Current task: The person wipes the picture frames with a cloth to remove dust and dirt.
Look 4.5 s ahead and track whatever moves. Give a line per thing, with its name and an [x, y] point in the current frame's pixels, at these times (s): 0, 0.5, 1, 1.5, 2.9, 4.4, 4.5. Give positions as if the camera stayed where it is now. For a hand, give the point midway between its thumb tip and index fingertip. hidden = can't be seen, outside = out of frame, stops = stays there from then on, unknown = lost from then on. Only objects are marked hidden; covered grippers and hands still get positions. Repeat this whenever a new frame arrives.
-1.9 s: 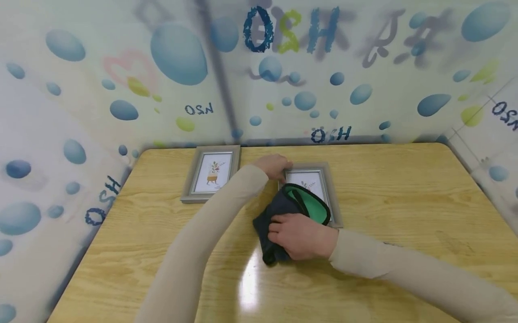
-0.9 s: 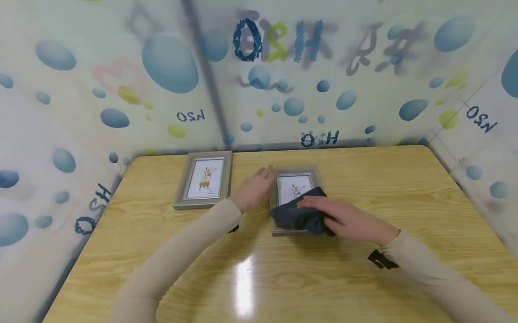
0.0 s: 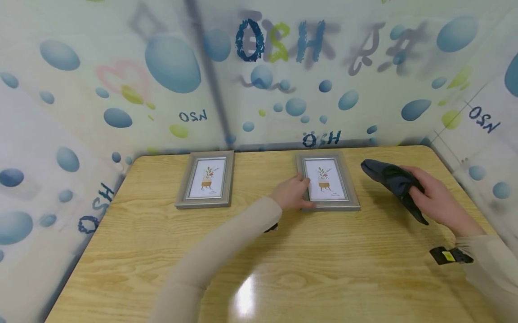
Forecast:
gray picture frame with plant print: [326, 179] [345, 167] stops
gray picture frame with plant print: [207, 179] [207, 179] [207, 179] [207, 178] [236, 185] [280, 198] [283, 200]
dark gray and green cloth: [397, 184] [396, 186] [386, 181] [364, 173] [352, 178] [339, 179] [334, 177]
left hand: [308, 195] [330, 180] [309, 187] [193, 186] [204, 196] [253, 201] [256, 203]
right hand: [399, 173] [400, 175] [392, 171] [369, 167] [359, 172] [344, 173] [338, 171]

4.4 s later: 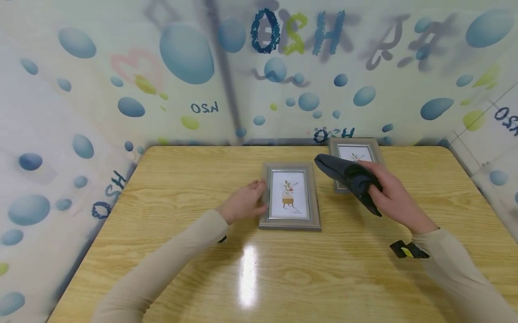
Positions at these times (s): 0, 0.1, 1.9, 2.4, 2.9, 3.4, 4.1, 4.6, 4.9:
gray picture frame with plant print: [289, 195] [292, 197] [303, 201] stops
dark gray and green cloth: [352, 178] [347, 176] hidden [282, 165] [311, 165] [290, 168] [292, 172] [318, 172] [293, 173]
left hand: [262, 196] [265, 198] [273, 228] stops

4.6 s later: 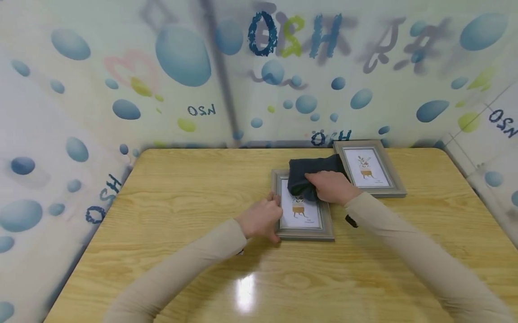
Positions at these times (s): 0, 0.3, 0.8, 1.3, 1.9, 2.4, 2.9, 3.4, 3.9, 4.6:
dark gray and green cloth: [316, 174] [291, 175] [322, 172] [327, 218] [320, 184] [326, 212] [335, 212] [330, 183] [337, 223] [325, 185]
right hand: [303, 181] [281, 183] [318, 181] [326, 226] [317, 195] [325, 221] [325, 208] [321, 168] [326, 213] [316, 176]

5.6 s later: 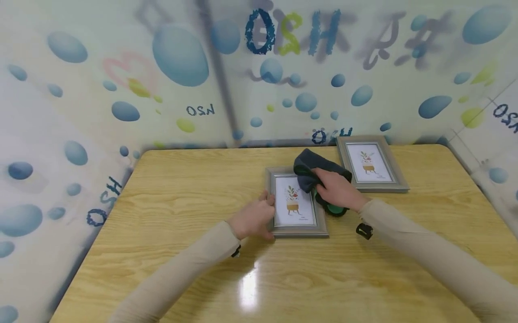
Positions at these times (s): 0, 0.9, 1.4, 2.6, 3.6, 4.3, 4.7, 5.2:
dark gray and green cloth: [321, 179] [303, 176] [289, 179] [298, 190] [313, 191] [320, 192] [317, 191] [322, 195]
left hand: [269, 226] [266, 232] [269, 234] [273, 236] [279, 231] [268, 189] [271, 185] [269, 184]
right hand: [309, 178] [293, 186] [277, 185] [290, 205] [305, 208] [313, 208] [308, 207] [307, 211]

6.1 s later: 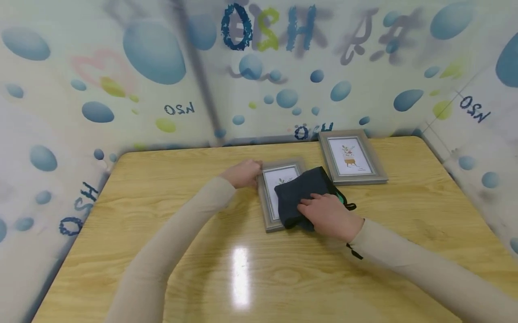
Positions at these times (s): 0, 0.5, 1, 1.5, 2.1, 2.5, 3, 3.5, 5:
gray picture frame with plant print: [286, 193] [284, 193] [285, 192] [286, 192] [283, 189] [281, 189] [280, 187] stops
dark gray and green cloth: [307, 197] [288, 204] [271, 212] [303, 204] [288, 206] [260, 221] [295, 219] [271, 223] [273, 212]
left hand: [254, 183] [251, 180] [252, 182] [251, 179] [262, 168] [263, 168] [262, 167] [262, 168] [256, 165]
right hand: [300, 213] [285, 218] [270, 225] [304, 217] [287, 222] [260, 237] [298, 235] [269, 238] [271, 224]

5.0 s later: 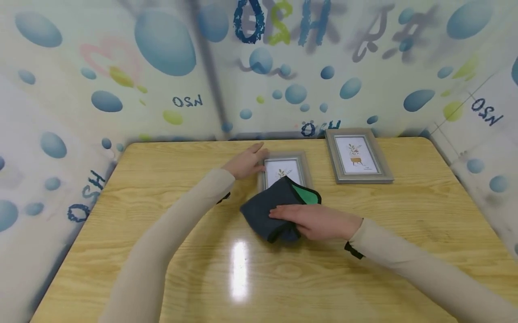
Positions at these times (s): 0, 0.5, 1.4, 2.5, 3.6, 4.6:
gray picture frame with plant print: [285, 181] [283, 182] [286, 181] [293, 190] [300, 192] [300, 192]
dark gray and green cloth: [279, 208] [282, 187] [280, 181] [283, 155] [278, 159] [278, 161]
left hand: [262, 161] [243, 212] [258, 210] [262, 214] [268, 218] [270, 221]
right hand: [277, 220] [273, 198] [267, 189] [272, 163] [265, 169] [268, 171]

